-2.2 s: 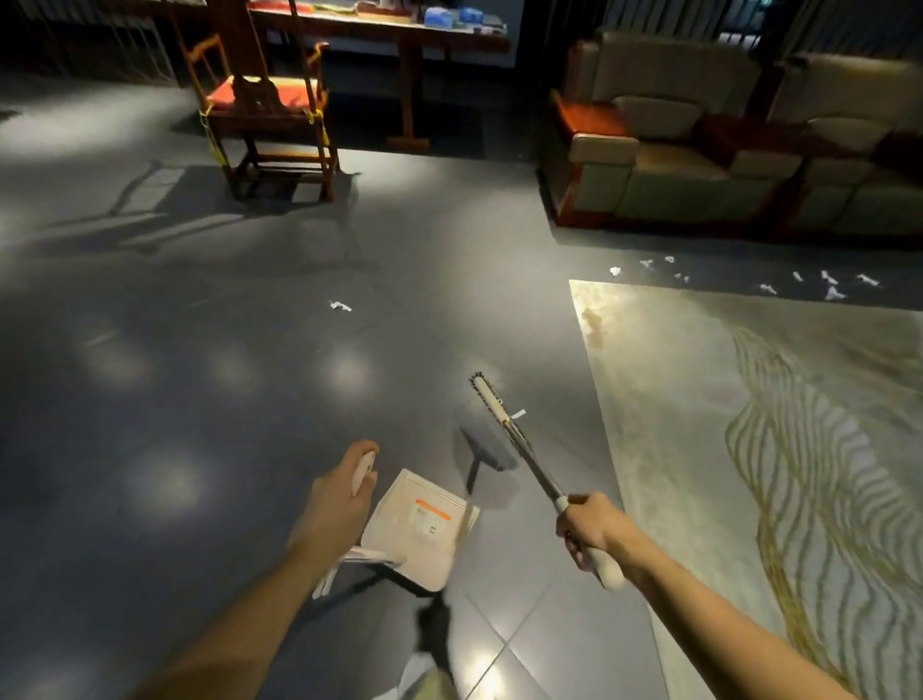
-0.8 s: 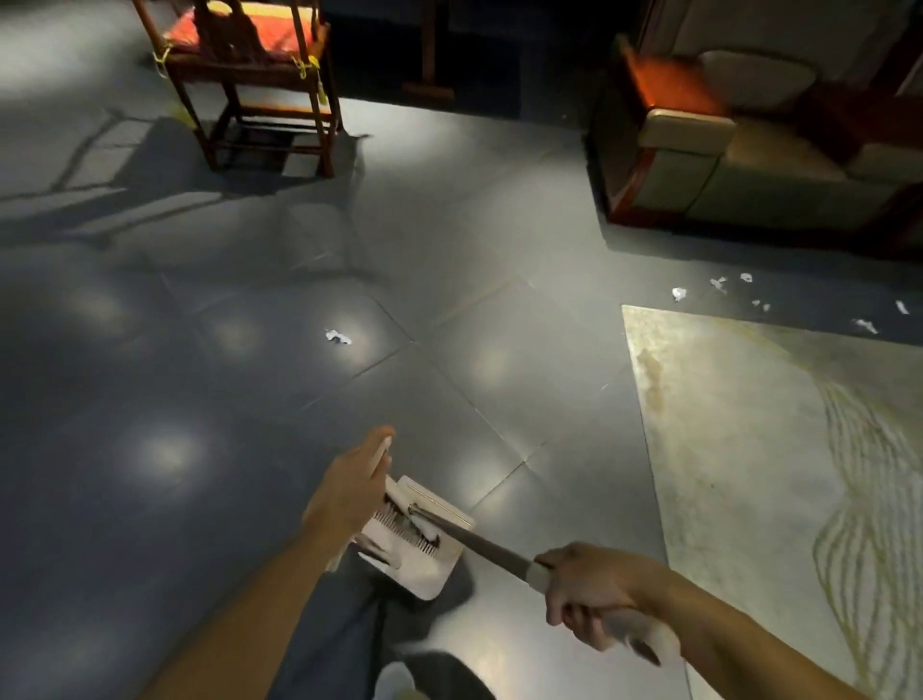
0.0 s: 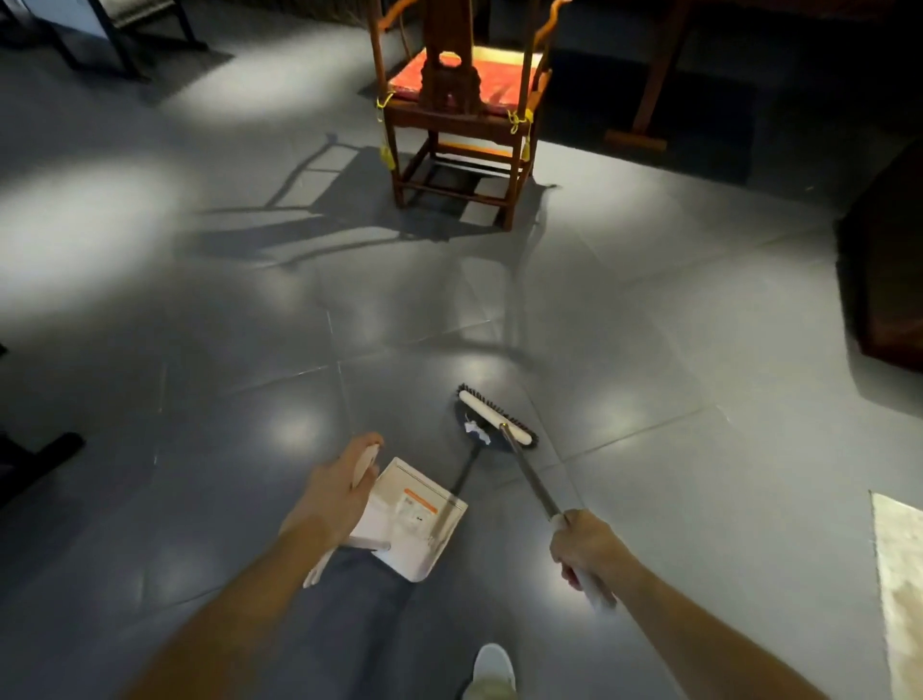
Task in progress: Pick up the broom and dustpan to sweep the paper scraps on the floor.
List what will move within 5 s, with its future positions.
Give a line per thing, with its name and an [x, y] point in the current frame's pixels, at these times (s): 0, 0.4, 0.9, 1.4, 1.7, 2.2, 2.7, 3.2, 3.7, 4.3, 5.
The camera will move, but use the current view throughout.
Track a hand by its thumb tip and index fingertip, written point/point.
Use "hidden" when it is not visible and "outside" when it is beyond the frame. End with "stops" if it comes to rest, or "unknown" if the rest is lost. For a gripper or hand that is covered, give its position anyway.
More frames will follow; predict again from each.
white-handled broom: [535, 483] [502, 445] [541, 413] [814, 357] outside outside outside outside outside outside outside
beige long-handled dustpan: [407, 520] [408, 439] [455, 368] [727, 284] [894, 282] outside outside outside outside outside outside
white paper scrap: [476, 432] [462, 383] hidden hidden hidden hidden hidden hidden hidden hidden hidden
left hand: [374, 462]/[385, 447] [365, 374]/[373, 364] [447, 303]/[456, 299] [717, 221]/[723, 218] [893, 224]/[900, 224] outside outside outside outside outside outside
right hand: [560, 541]/[557, 541] [514, 509]/[511, 502] [583, 475]/[575, 466] [825, 409]/[809, 407] outside outside outside outside outside outside outside

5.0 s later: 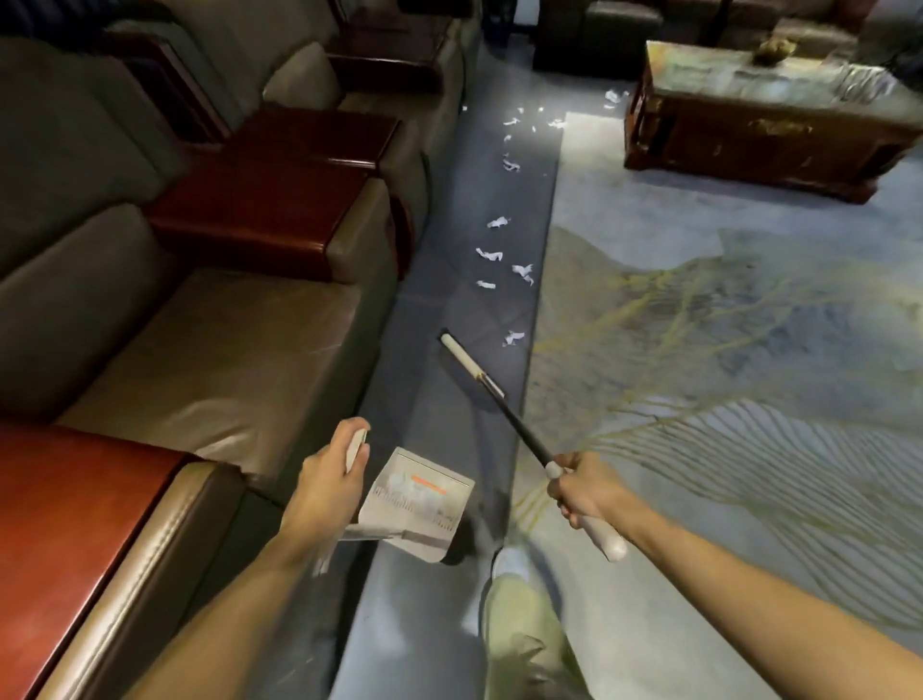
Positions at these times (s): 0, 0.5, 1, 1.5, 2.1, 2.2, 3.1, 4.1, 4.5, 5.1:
white-handled broom: [526, 436] [561, 256] [556, 189] [553, 178] [550, 187] [552, 179] [540, 173] [543, 115] [543, 95] [552, 47]
beige long-handled dustpan: [414, 505] [479, 297] [495, 230] [502, 199] [499, 205] [499, 207] [479, 209] [514, 115] [504, 97] [511, 65]
crumpled white paper scrap: [524, 273] [524, 273] [524, 273] [533, 163] hidden hidden hidden hidden hidden hidden
long white paper scrap: [489, 254] [489, 254] [489, 254] [489, 254] [489, 254] [489, 254] [489, 254] [489, 254] [500, 229] hidden
left hand: [364, 443]/[371, 426] [446, 258]/[446, 249] [476, 210]/[477, 202] [485, 192]/[487, 181] [482, 180]/[485, 168] [482, 180]/[486, 170] [455, 185]/[458, 178] [493, 100]/[494, 98] [489, 80]/[489, 79] [490, 51]/[493, 47]
right hand: [561, 490]/[546, 484] [587, 288]/[584, 277] [583, 206]/[577, 209] [573, 190]/[573, 182] [576, 188]/[570, 192] [583, 179]/[574, 176] [564, 176]/[566, 167] [558, 126]/[562, 124] [564, 94]/[567, 96] [567, 53]/[568, 51]

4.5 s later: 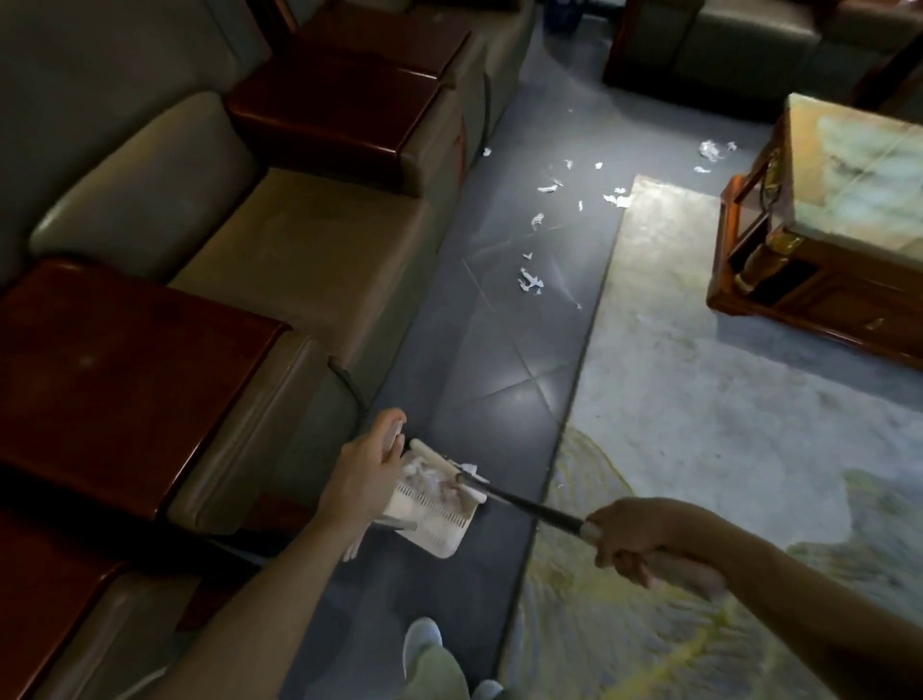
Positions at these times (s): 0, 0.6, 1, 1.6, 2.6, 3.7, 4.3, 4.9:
white-handled broom: [537, 511] [603, 274] [627, 192] [576, 192] [554, 264] [571, 137] [570, 98] [641, 47]
beige long-handled dustpan: [428, 505] [493, 318] [529, 211] [509, 178] [485, 267] [520, 137] [520, 111] [564, 66]
shredded white paper scrap: [529, 281] [529, 281] [529, 281] [551, 175] [504, 237] hidden hidden hidden
left hand: [400, 434]/[407, 420] [451, 270]/[460, 261] [500, 170]/[504, 166] [481, 143]/[488, 138] [454, 225]/[460, 216] [494, 106]/[497, 102] [498, 83]/[502, 79] [544, 43]/[546, 41]
right hand: [594, 558]/[602, 561] [637, 302]/[639, 302] [643, 216]/[652, 218] [592, 208]/[596, 218] [579, 292]/[577, 301] [586, 150]/[587, 158] [598, 89]/[596, 107] [662, 53]/[664, 65]

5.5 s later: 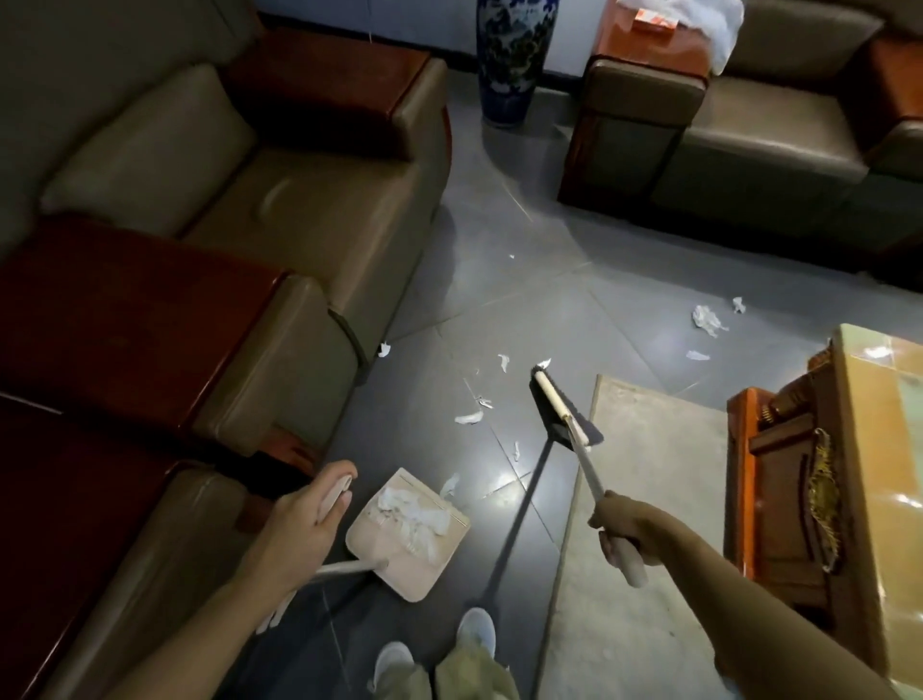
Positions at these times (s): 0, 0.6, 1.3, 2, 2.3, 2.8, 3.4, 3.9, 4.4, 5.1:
white-handled broom: [586, 462] [525, 509] [533, 385] [480, 530] [491, 536] [434, 608] [458, 425] [431, 319] [430, 427] [492, 431]
beige long-handled dustpan: [405, 535] [390, 554] [402, 476] [374, 525] [355, 579] [337, 594] [338, 490] [342, 449] [316, 505] [350, 448]
folded white paper scrap: [534, 462] [474, 490] [466, 485] [466, 485] [466, 485] [466, 485] [466, 485] [466, 485] [466, 485] hidden
left hand: [346, 495]/[359, 480] [358, 487]/[368, 472] [338, 449]/[350, 436] [328, 442]/[339, 432] [319, 495]/[331, 483] [312, 495]/[324, 482] [291, 430]/[298, 418] [272, 418]/[280, 404] [257, 450]/[265, 430] [310, 395]/[319, 379]
right hand: [604, 526]/[602, 524] [568, 586]/[561, 570] [536, 428]/[549, 423] [568, 599]/[534, 545] [570, 625]/[542, 567] [470, 684]/[463, 635] [520, 477]/[510, 465] [458, 349]/[458, 350] [502, 462]/[482, 454] [601, 469]/[548, 427]

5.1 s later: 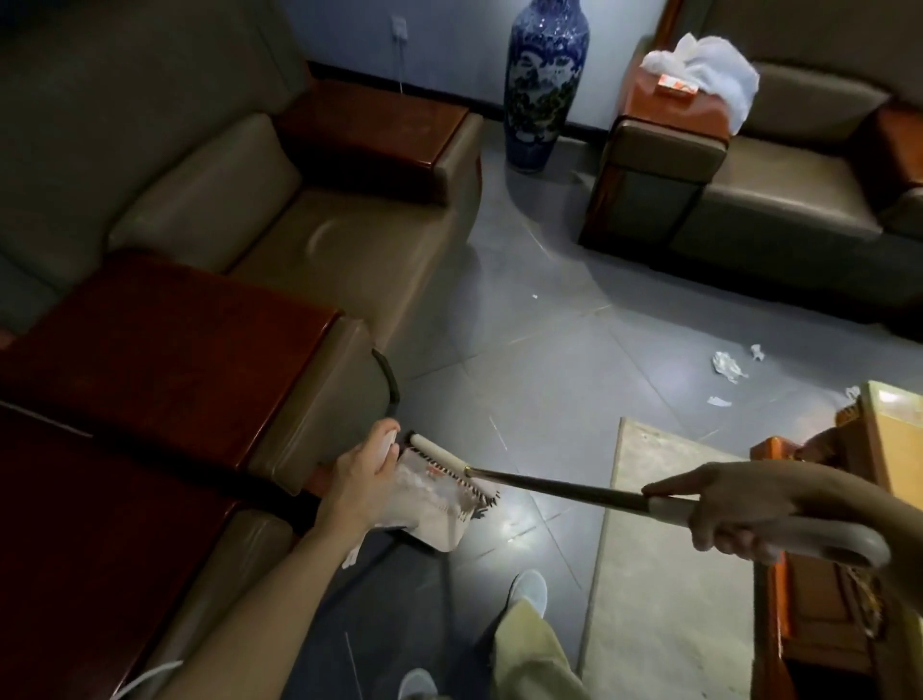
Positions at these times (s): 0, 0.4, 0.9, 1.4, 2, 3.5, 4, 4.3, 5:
white-handled broom: [580, 492] [646, 328] [609, 220] [601, 194] [571, 167] [498, 169] [572, 168] [673, 198] [817, 240]
beige long-handled dustpan: [430, 499] [502, 349] [518, 223] [527, 179] [522, 161] [483, 166] [537, 158] [612, 163] [752, 187]
left hand: [393, 445]/[399, 429] [456, 317]/[460, 306] [491, 187]/[495, 182] [514, 146]/[517, 145] [518, 131]/[523, 132] [501, 141]/[512, 146] [550, 124]/[557, 128] [621, 130]/[627, 133] [776, 158]/[780, 163]
right hand: [699, 538]/[633, 490] [724, 352]/[683, 332] [631, 250]/[621, 249] [607, 208]/[607, 216] [595, 187]/[594, 175] [486, 183]/[492, 176] [554, 188]/[558, 178] [656, 218]/[662, 208] [801, 248]/[800, 250]

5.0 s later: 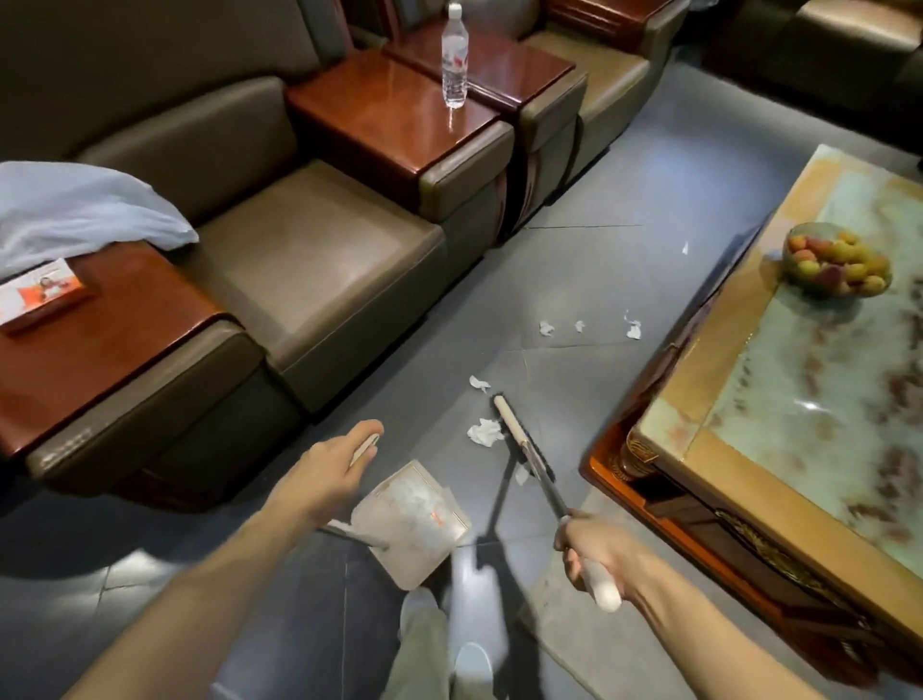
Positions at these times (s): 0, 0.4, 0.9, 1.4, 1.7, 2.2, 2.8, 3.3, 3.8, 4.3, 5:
white-handled broom: [548, 488] [474, 491] [543, 366] [561, 290] [537, 303] [600, 241] [696, 194] [664, 221] [654, 169] [752, 98] [785, 98]
beige long-handled dustpan: [408, 525] [403, 461] [442, 374] [482, 314] [479, 305] [520, 249] [582, 196] [585, 180] [599, 166] [678, 114] [720, 76]
left hand: [372, 444]/[379, 427] [383, 386]/[390, 379] [408, 316]/[413, 311] [444, 260]/[445, 255] [454, 247]/[456, 244] [502, 201]/[502, 199] [566, 153]/[565, 153] [577, 143]/[577, 143] [606, 125]/[607, 126] [667, 80]/[666, 81] [727, 45]/[725, 50]
right hand: [566, 545]/[554, 526] [508, 528]/[494, 511] [600, 400]/[575, 373] [589, 317]/[571, 319] [569, 330]/[553, 321] [633, 259]/[615, 268] [717, 214]/[704, 220] [676, 242]/[667, 243] [681, 185]/[661, 181] [774, 114]/[764, 107] [793, 114]/[787, 113]

